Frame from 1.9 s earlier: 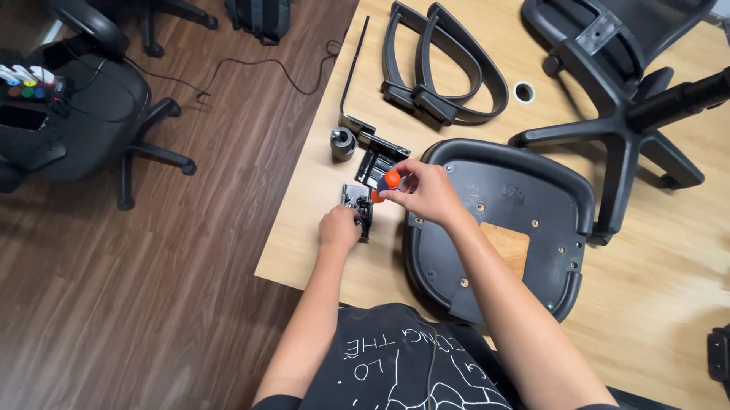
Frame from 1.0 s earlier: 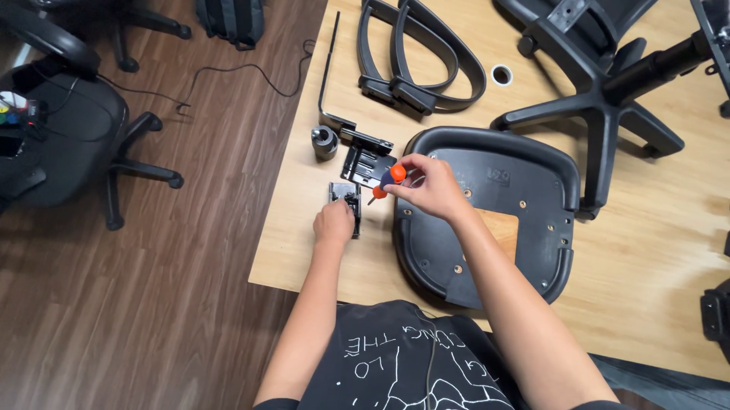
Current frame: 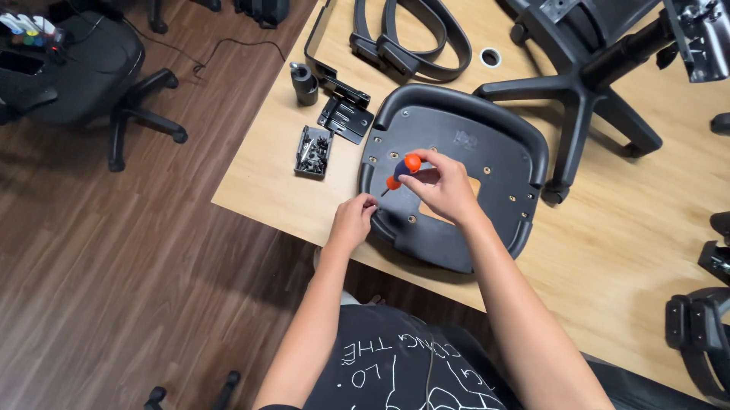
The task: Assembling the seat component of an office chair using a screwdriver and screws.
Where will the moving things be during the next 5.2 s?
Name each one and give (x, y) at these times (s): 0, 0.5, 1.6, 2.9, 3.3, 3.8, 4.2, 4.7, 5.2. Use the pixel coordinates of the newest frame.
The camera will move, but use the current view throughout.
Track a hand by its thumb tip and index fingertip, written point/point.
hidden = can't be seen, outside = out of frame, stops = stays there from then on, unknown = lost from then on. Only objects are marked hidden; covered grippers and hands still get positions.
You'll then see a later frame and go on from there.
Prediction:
orange and blue screwdriver: (401, 173) (404, 187) (395, 194) (388, 193) (388, 196) (386, 200) (388, 197) (385, 202) (393, 195)
left hand: (374, 206)/(374, 201) (379, 212)/(379, 208) (378, 213)/(381, 207) (385, 217)/(381, 208) (384, 213)/(382, 209) (390, 215)/(385, 205) (386, 213)/(381, 207) (387, 212)/(382, 208) (389, 224)/(379, 203)
right hand: (403, 179)/(408, 158) (405, 194)/(410, 172) (396, 202)/(398, 177) (380, 198)/(397, 177) (384, 200)/(375, 181) (371, 202)/(381, 188) (392, 203)/(375, 187) (376, 207)/(372, 195) (379, 195)/(401, 180)

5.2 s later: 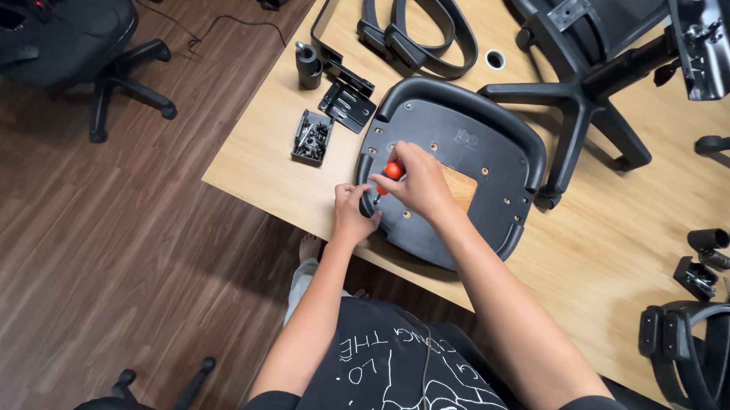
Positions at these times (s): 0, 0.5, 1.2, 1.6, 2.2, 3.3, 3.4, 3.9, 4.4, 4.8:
right hand: (374, 177)/(398, 164) (388, 191)/(380, 170) (384, 183)/(391, 162) (381, 190)/(369, 177) (389, 189)/(371, 170) (381, 182)/(378, 171) (385, 196)/(381, 185) (379, 185)/(380, 169) (376, 183)/(397, 173) (392, 193)/(382, 175)

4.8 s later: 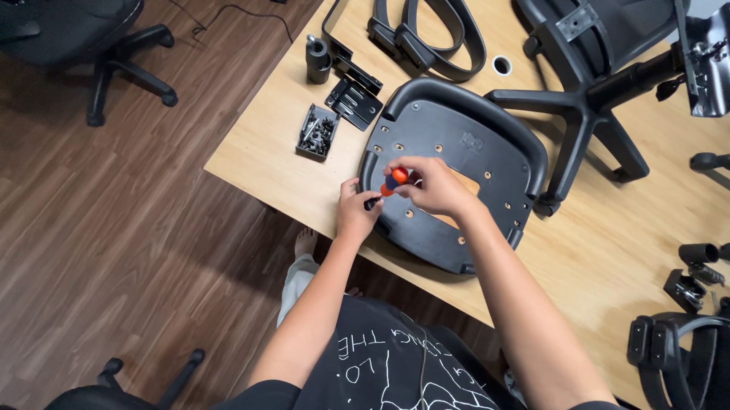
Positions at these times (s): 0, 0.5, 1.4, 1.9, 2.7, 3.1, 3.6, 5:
orange and blue screwdriver: (392, 182) (393, 181) (392, 182) (392, 177) (391, 178) (391, 177) (385, 180) (392, 159)
left hand: (381, 204)/(378, 196) (381, 203)/(378, 196) (381, 204)/(377, 198) (381, 202)/(377, 197) (380, 201)/(376, 195) (380, 202)/(377, 196) (381, 201)/(375, 197) (382, 188)/(378, 182)
right hand: (397, 191)/(388, 172) (395, 191)/(384, 173) (385, 179)/(407, 171) (388, 181)/(400, 164) (382, 184)/(398, 165) (392, 185)/(390, 163) (383, 191)/(379, 168) (395, 161)/(387, 138)

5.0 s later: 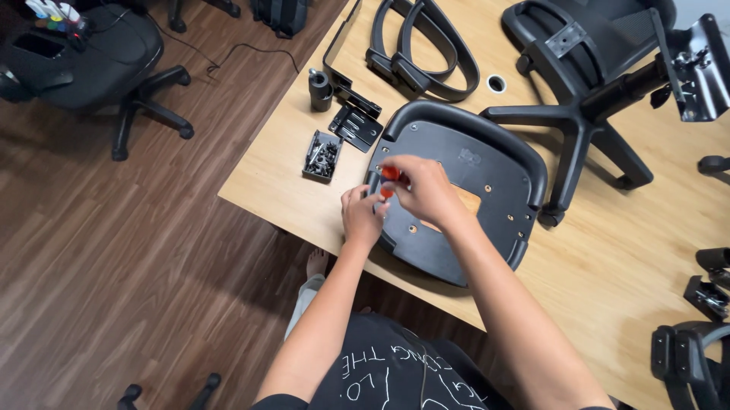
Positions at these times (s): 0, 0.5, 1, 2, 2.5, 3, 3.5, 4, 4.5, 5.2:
orange and blue screwdriver: (389, 182) (363, 128) (354, 87) (355, 91) (349, 102) (360, 108) (360, 109) (356, 112) stops
left hand: (386, 207)/(381, 202) (358, 168)/(353, 164) (336, 152)/(334, 144) (332, 147)/(334, 143) (312, 159)/(323, 153) (321, 164)/(323, 152) (312, 162)/(326, 154) (315, 167)/(322, 167) (325, 172)/(325, 173) (322, 174)/(325, 180)
right hand: (392, 184)/(383, 163) (359, 130)/(364, 111) (350, 90)/(355, 76) (352, 90)/(361, 80) (344, 102)/(355, 91) (356, 108)/(365, 98) (358, 110)/(367, 100) stops

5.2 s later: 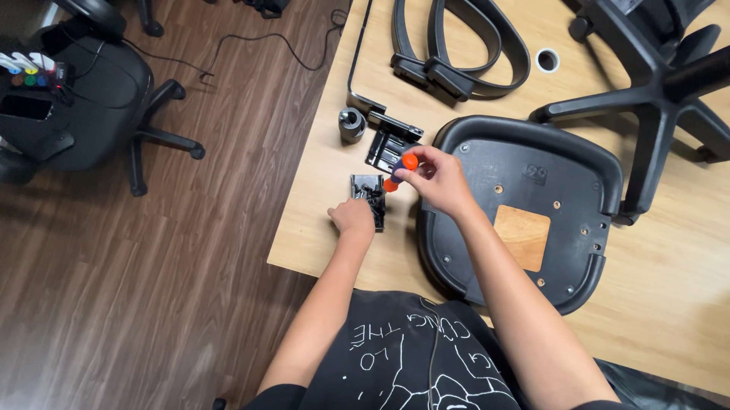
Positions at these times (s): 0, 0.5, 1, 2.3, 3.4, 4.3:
orange and blue screwdriver: (400, 172) (412, 161) (504, 141) (683, 198) (667, 192) (676, 187)
small silver screw: hidden (378, 184) (422, 159) (608, 191) (602, 196) (607, 197)
left hand: (358, 210)/(362, 214) (375, 188)/(368, 186) (417, 168)/(416, 162) (584, 194)/(586, 190) stops
right hand: (399, 174)/(406, 157) (412, 159)/(421, 145) (535, 134)/(537, 122) (691, 202)/(700, 191) (670, 195)/(676, 181) (677, 192)/(681, 172)

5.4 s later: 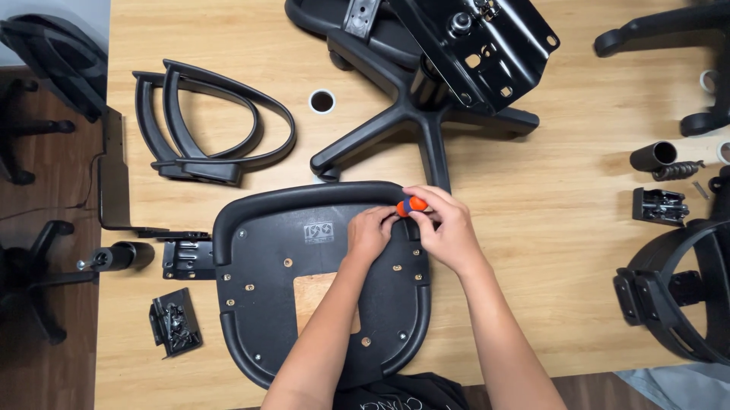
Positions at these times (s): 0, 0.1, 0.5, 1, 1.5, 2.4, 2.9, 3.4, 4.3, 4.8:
left hand: (395, 215)/(395, 209) (395, 216)/(396, 207) (397, 219)/(394, 205) (399, 218)/(396, 206) (399, 216)/(395, 205) (381, 192)/(369, 167) stops
right hand: (413, 213)/(406, 190) (409, 208)/(416, 185) (417, 218)/(399, 195) (407, 199)/(430, 192) (396, 198)/(428, 201) (424, 204)/(435, 202) (422, 195)/(422, 192) (427, 209)/(410, 185) (416, 197)/(432, 200) (412, 199)/(424, 197)

